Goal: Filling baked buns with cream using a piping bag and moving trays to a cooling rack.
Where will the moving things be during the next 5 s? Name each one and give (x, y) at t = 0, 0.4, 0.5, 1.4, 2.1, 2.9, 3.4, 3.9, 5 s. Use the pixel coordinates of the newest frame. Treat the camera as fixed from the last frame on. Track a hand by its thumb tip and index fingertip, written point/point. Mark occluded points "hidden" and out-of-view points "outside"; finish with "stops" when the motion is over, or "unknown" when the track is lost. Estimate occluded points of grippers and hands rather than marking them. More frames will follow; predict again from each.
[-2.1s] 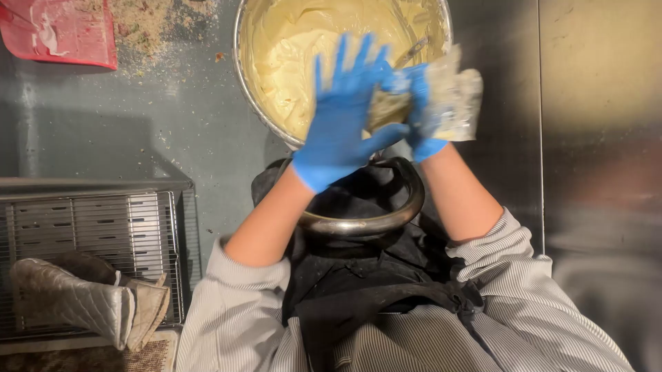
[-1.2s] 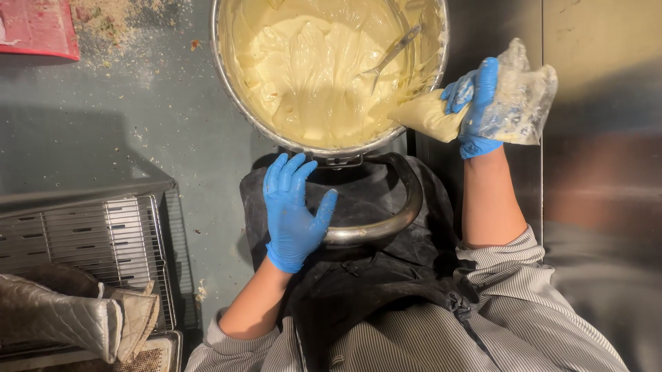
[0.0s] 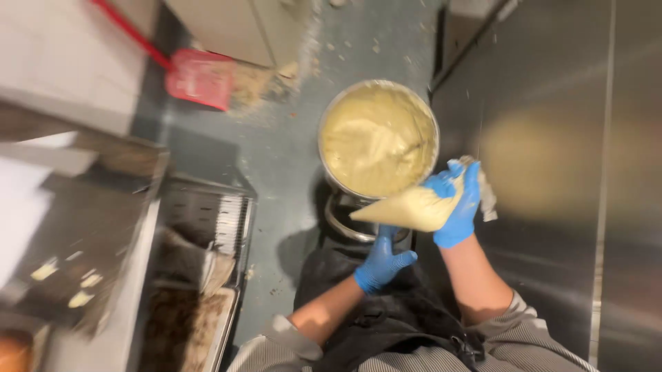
clear piping bag of cream: (419, 209) (396, 253) (389, 223) (444, 66) (445, 88) (324, 122) (293, 157) (274, 182) (279, 182)
golden-brown scored bun: hidden outside outside outside outside (163, 301) (158, 306) (147, 303) (119, 323)
left hand: (416, 255)/(397, 211) (369, 250)/(376, 214) (372, 224)/(381, 203) (165, 156)/(122, 141) (130, 81)/(104, 10) (267, 222)/(239, 195) (264, 225)/(248, 215) (268, 226)/(239, 212) (242, 228)/(232, 205)
right hand: (476, 162)/(454, 169) (455, 253)/(419, 206) (430, 221)/(409, 198) (416, 70)/(408, 78) (504, 29)/(485, 43) (347, 73)/(331, 86) (300, 119)/(291, 134) (273, 152)/(262, 167) (270, 161)/(266, 171)

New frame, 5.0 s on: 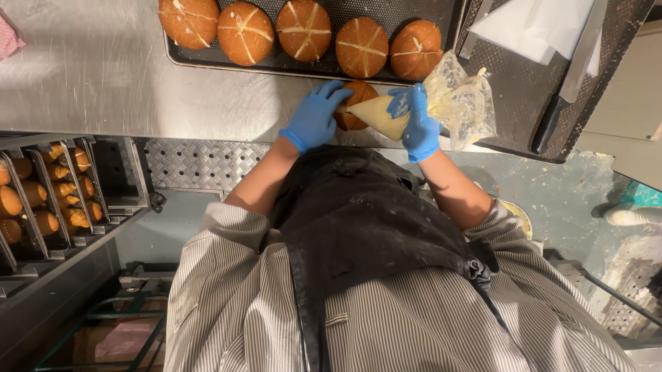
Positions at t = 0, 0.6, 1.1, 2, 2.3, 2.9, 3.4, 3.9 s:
clear piping bag of cream: (398, 114) (402, 115) (400, 112) (406, 121) (403, 120) (407, 126) (413, 129) (414, 129)
golden-brown scored bun: (357, 104) (363, 109) (368, 110) (378, 110) (379, 110) (385, 112) stops
left hand: (330, 116)/(349, 91) (336, 126)/(349, 105) (330, 132)/(346, 113) (344, 137)/(358, 117) (343, 116)/(366, 88) (346, 127)/(361, 105) (354, 122)/(373, 101) (352, 135)/(369, 123)
right hand: (418, 92)/(396, 95) (421, 100)/(399, 102) (418, 92)/(396, 96) (428, 103)/(408, 104) (426, 101)/(413, 97) (417, 120)/(421, 102) (423, 128)/(430, 107) (440, 114)/(418, 116)

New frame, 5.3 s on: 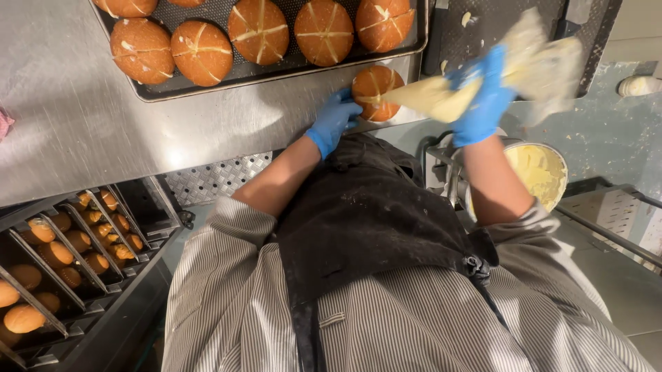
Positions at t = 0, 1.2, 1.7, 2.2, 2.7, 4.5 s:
clear piping bag of cream: (455, 95) (576, 20) (591, 36) (536, 52) (565, 43) (565, 43)
golden-brown scored bun: (378, 93) outside outside outside outside (210, 149)
perforated baking tray of cream-striped buns: (264, 29) (264, 29) (264, 29) (264, 29) (264, 29) (223, 223)
left hand: (360, 109)/(359, 89) outside outside outside (99, 86)/(113, 79) (244, 302)/(236, 292)
right hand: (494, 54)/(484, 60) outside outside/(610, 2) (602, 47)/(552, 30) outside/(501, 2) unknown

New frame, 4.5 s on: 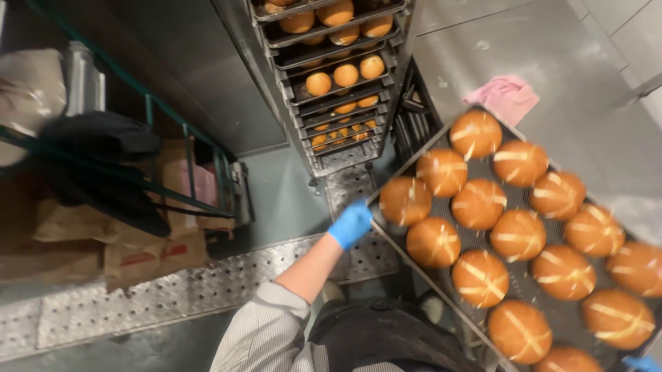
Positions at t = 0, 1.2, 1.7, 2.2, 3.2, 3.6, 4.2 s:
golden-brown scored bun: (638, 269) (581, 190) (602, 78) hidden hidden hidden hidden
perforated baking tray of cream-striped buns: (522, 243) (501, 140) (493, 65) outside (503, 30) hidden hidden
crumb-stained baking tray of scored buns: hidden hidden hidden hidden (595, 149) outside outside
left hand: (371, 216)/(379, 209) (367, 55)/(395, 48) (350, 152)/(357, 152) (272, 167)/(299, 169) (406, 149)/(421, 149) (491, 233)/(512, 228) (512, 322)/(527, 320)

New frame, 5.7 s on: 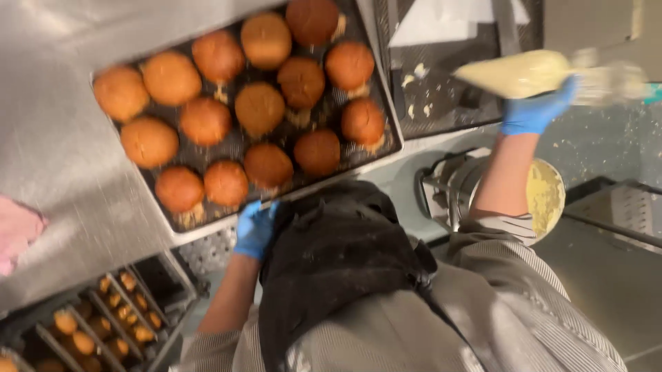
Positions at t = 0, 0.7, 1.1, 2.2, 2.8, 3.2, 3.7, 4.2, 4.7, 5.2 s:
clear piping bag of cream: (528, 74) (524, 109) (484, 130) (494, 98) (438, 155) (360, 156) (313, 164) (308, 163) stops
crumb-stained baking tray of scored buns: (246, 109) (223, 137) stops
dark reddish-brown scored bun: (179, 189) (195, 152) (195, 152) (195, 138) (306, 165) (298, 157) (304, 156) (309, 154) (304, 157) (301, 154)
left hand: (258, 202)/(261, 194) (266, 172)/(286, 179) (251, 179)/(269, 182) (222, 154)/(200, 130) (317, 187)/(312, 164) (307, 178)/(303, 160) (305, 185)/(305, 163) (305, 180)/(304, 169) (294, 172)/(299, 147) (297, 186)/(299, 162)
right hand: (578, 74)/(559, 51) (516, 91)/(538, 87) (526, 125)/(542, 117) (480, 95)/(516, 75) (437, 139)/(476, 123) (400, 129)/(396, 119) (350, 131)/(340, 136) (342, 120)/(335, 134) (351, 119)/(345, 133) (348, 117)/(341, 134)

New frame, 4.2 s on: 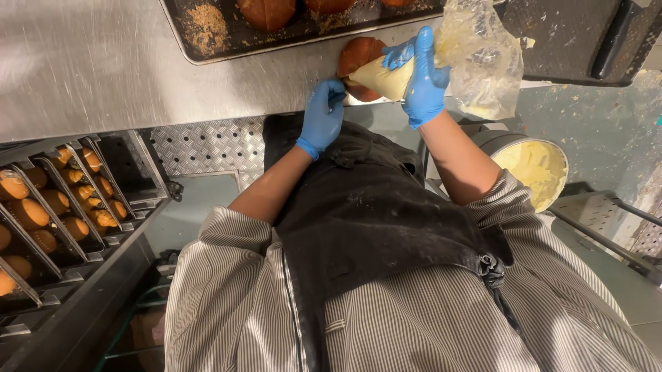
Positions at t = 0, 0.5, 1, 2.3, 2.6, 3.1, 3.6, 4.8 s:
clear piping bag of cream: (401, 75) (402, 78) (403, 74) (404, 85) (408, 89) (420, 89) (423, 87) (438, 86)
dark reddish-brown scored bun: (364, 68) (365, 70) (363, 64) (370, 77) (383, 79) (393, 73) (403, 68) (388, 67)
left hand: (337, 102)/(341, 88) (332, 88)/(349, 57) (330, 107)/(344, 76) (334, 85)/(357, 57) (341, 108)/(357, 81) (355, 82)/(378, 66) (363, 72)/(392, 45) (367, 102)/(364, 79)
right hand: (423, 34)/(406, 51) (433, 36)/(415, 54) (433, 31)/(412, 53) (434, 51)/(406, 65) (437, 56)/(412, 69) (450, 62)/(423, 79) (456, 57)/(430, 70) (477, 61)/(455, 61)

